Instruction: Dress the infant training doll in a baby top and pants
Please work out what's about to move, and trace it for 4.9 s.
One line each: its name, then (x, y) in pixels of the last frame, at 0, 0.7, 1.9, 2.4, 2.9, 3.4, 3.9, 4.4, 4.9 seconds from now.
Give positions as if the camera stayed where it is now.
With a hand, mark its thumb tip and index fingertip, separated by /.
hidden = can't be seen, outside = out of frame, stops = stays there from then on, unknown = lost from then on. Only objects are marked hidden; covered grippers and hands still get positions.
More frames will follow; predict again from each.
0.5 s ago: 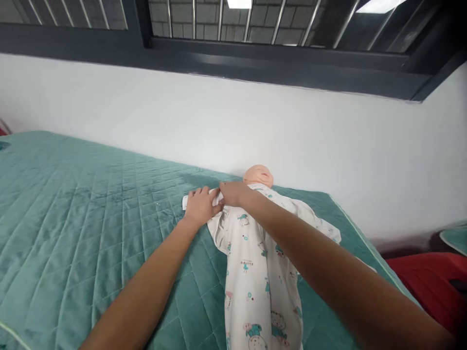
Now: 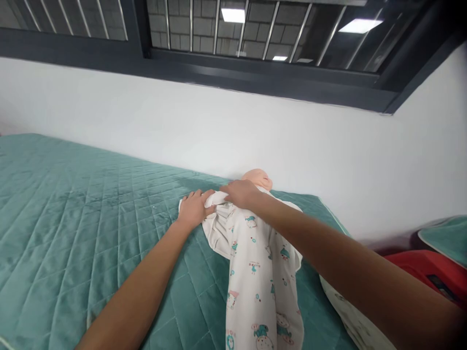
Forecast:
infant training doll: (255, 222) (260, 221) (256, 222) (255, 218) (255, 218) (248, 202) (244, 201) (237, 201) (236, 201)
white printed baby top: (217, 231) (221, 232) (215, 228) (288, 234) (288, 234) (287, 234) (284, 239) stops
left hand: (216, 205)/(214, 193) (213, 206)/(209, 200) (202, 199)/(203, 193) (199, 199)/(199, 193) (199, 203)/(199, 192) (280, 208)/(279, 210) (281, 212)/(280, 209) (282, 217)/(281, 213) (283, 210)/(283, 204)
right hand: (226, 199)/(225, 195) (237, 193)/(235, 190) (251, 185)/(248, 182) (296, 213)/(290, 207) (297, 212)/(294, 210) (295, 212)/(292, 210) (298, 213)/(294, 211) (299, 214)/(294, 214) (302, 213)/(297, 212)

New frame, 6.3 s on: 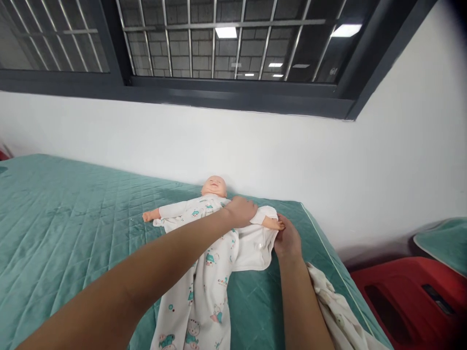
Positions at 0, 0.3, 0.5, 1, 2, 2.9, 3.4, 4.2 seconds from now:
infant training doll: (204, 208) (204, 209) (204, 209) (205, 208) (209, 220) stops
white baby pants with teal print: (198, 292) (198, 292) (198, 292) (198, 292) (198, 292) (181, 273) (171, 275) (172, 288)
left hand: (253, 218)/(251, 211) (253, 221)/(251, 212) (253, 222)/(252, 213) (254, 222)/(251, 213) (203, 199)/(209, 196) (202, 212)/(203, 201) (196, 214)/(201, 212) (202, 215)/(200, 218)
right hand: (275, 215)/(274, 215) (273, 215)/(272, 212) (274, 216)/(277, 212) (274, 214)/(274, 214) (260, 212)/(257, 209) (236, 216)/(235, 205) (213, 225)/(217, 211) (213, 223)/(222, 237)

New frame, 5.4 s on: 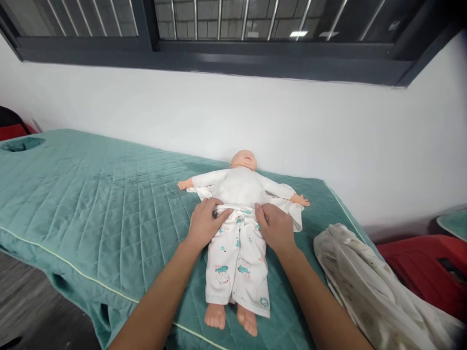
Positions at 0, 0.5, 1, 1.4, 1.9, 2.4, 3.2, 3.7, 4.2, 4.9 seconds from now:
white baby pants with teal print: (238, 258) (239, 258) (243, 238) (242, 244) (237, 249) (236, 252) (230, 269) (228, 310) outside hidden
left hand: (228, 209)/(223, 208) (231, 207)/(225, 208) (234, 191)/(229, 193) (229, 211)/(223, 217) (228, 212)/(224, 214) (220, 231)/(218, 237) (218, 276)/(219, 251) (209, 313)/(220, 287) unknown
right hand: (257, 206)/(262, 221) (261, 212)/(260, 220) (257, 212)/(261, 200) (257, 213)/(258, 209) (256, 242)/(255, 238) (254, 234)/(251, 229) (235, 308)/(243, 268) (252, 330)/(246, 296) unknown

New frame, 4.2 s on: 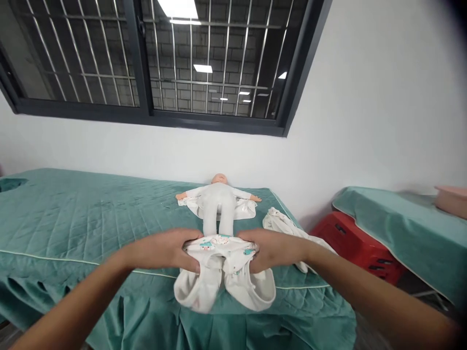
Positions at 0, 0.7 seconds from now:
white baby pants with teal print: (223, 264) (223, 215)
right hand: (250, 273)/(235, 256) (259, 202)/(253, 204)

